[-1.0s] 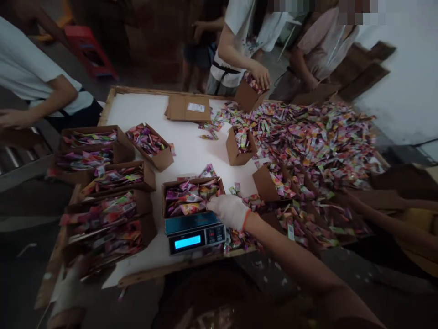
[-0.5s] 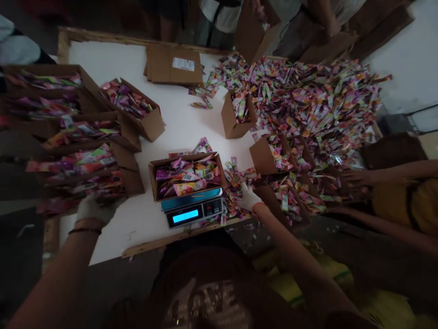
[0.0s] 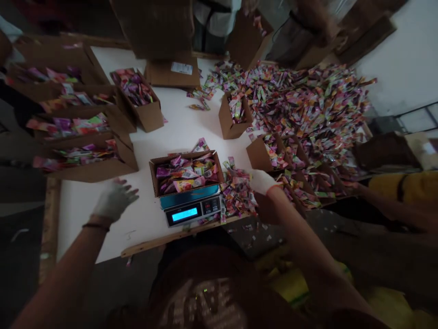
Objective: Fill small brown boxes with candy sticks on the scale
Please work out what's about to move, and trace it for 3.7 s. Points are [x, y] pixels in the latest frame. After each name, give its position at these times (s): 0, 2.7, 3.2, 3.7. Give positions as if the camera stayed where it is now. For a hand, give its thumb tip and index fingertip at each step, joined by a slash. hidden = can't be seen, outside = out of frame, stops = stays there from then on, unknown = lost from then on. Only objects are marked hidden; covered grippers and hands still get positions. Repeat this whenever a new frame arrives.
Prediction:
small brown box of candy sticks: [186, 173] hidden [84, 182] [84, 182]
small brown box of candy sticks: [267, 153] [220, 129] [181, 177] [180, 182]
right hand: [251, 182]/[242, 177] [224, 147]/[218, 141] [208, 191]/[192, 186] [193, 180]/[177, 167]

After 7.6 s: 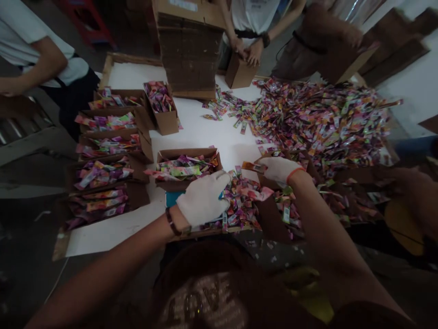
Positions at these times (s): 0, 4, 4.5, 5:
small brown box of candy sticks: [188, 169] hidden hidden [94, 197]
small brown box of candy sticks: [277, 175] [219, 178] [191, 186] [191, 186]
right hand: [263, 168]/[261, 171] [222, 196]/[213, 193] [229, 187]/[228, 190] [195, 185]/[190, 174]

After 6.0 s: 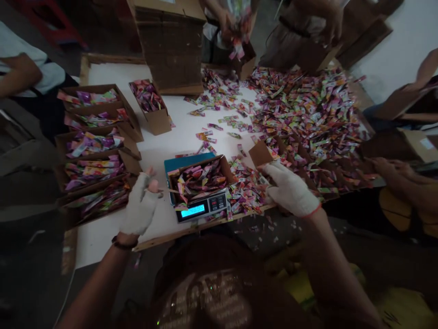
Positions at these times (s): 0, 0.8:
left hand: [157, 179]/[153, 167] [172, 212]/[166, 203]
right hand: [256, 183]/[250, 175] [263, 183]/[262, 189]

